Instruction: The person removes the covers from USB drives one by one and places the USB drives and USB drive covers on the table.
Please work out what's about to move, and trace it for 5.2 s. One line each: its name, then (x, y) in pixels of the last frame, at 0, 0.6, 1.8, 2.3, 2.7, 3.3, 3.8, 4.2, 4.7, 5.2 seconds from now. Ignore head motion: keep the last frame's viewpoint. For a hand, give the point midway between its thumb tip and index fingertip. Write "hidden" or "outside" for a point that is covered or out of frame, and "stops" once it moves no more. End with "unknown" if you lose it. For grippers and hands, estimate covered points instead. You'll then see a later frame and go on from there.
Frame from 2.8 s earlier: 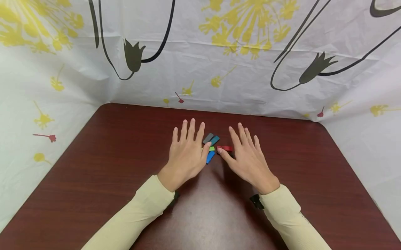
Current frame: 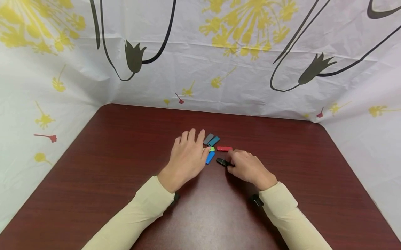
black USB drive: (226, 164) (220, 154) (226, 143) (227, 143) (228, 143) (231, 140) (242, 141) (241, 155) hidden hidden
black USB cap: (219, 160) (211, 153) (216, 142) (216, 143) (216, 143) (213, 140) (208, 134) stops
left hand: (210, 139) (216, 151) (222, 143) (222, 144) (222, 144) (219, 141) (215, 135) unknown
right hand: (231, 165) (225, 155) (227, 144) (229, 144) (229, 144) (233, 142) (247, 144) (249, 160) (245, 175) (249, 182)

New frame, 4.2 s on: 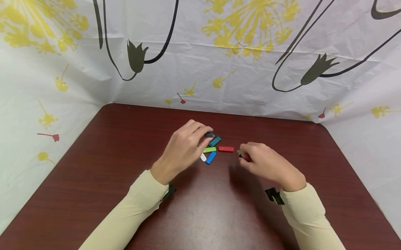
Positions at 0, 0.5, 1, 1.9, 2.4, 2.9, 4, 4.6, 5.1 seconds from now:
black USB drive: (242, 156) hidden hidden (248, 192) (248, 189) stops
black USB cap: (210, 135) (210, 136) (210, 136) (210, 136) (217, 140) (232, 159) (245, 182) (245, 184) (241, 185)
right hand: (251, 160) (247, 176) (250, 183) (251, 189) (252, 167) (256, 159) (262, 149) stops

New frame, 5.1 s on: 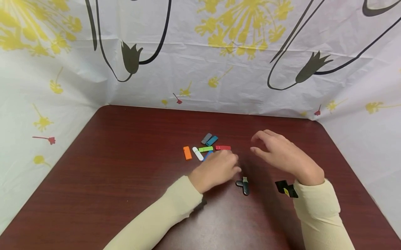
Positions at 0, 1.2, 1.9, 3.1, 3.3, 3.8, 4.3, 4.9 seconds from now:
blue USB drive: (209, 153) (209, 153) (211, 160) (224, 144) (225, 139) (224, 131) stops
blue USB cap: (205, 161) (205, 161) (206, 162) (216, 142) (217, 137) (214, 130) stops
left hand: (240, 170) (195, 116) (196, 118) (205, 125) (209, 130) (220, 134) stops
right hand: (256, 147) (214, 149) (213, 160) (226, 146) (227, 141) (227, 133) stops

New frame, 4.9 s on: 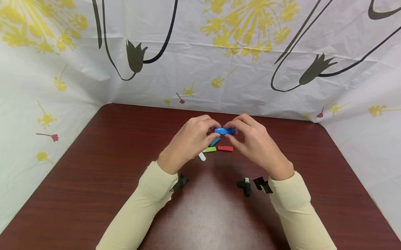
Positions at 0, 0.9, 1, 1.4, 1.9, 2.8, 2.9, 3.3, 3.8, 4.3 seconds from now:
blue USB drive: (227, 131) (228, 132) (228, 132) (228, 131) (228, 131) (248, 124) (248, 125) (241, 135) (234, 156) hidden
blue USB cap: (217, 131) (217, 131) (217, 131) (218, 131) (217, 130) (193, 116) (194, 116) (198, 120) (203, 124) (203, 125)
left hand: (224, 134) (224, 134) (224, 134) (224, 134) (224, 133) (201, 119) (201, 119) (205, 123) (210, 127) (210, 128)
right hand: (230, 134) (230, 134) (230, 134) (229, 134) (230, 134) (251, 127) (251, 127) (245, 138) (239, 160) (235, 177)

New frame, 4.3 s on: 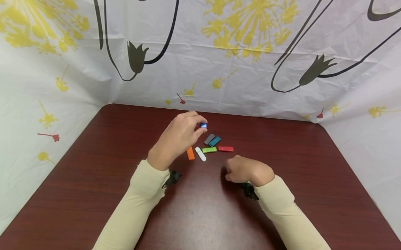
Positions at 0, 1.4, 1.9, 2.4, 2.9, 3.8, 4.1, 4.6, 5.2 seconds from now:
blue USB cap: (204, 126) (204, 127) (213, 140) (219, 169) (225, 177) stops
left hand: (211, 128) (211, 130) (220, 145) (221, 172) (226, 181) (229, 181) (230, 179) (219, 153) (205, 150)
right hand: (236, 177) (233, 185) (238, 163) (243, 159) stops

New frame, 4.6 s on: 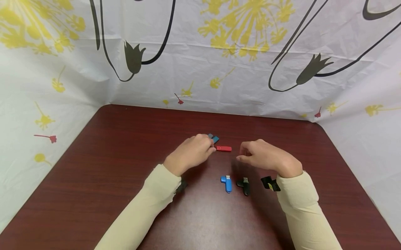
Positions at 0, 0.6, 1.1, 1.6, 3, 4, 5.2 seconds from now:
white USB drive: (200, 156) (200, 156) (201, 155) (203, 149) (227, 136) stops
left hand: (217, 153) (203, 149) (201, 150) (199, 148) (222, 135) stops
right hand: (243, 159) (243, 159) (244, 159) (242, 158) (230, 138) (231, 138) (233, 137)

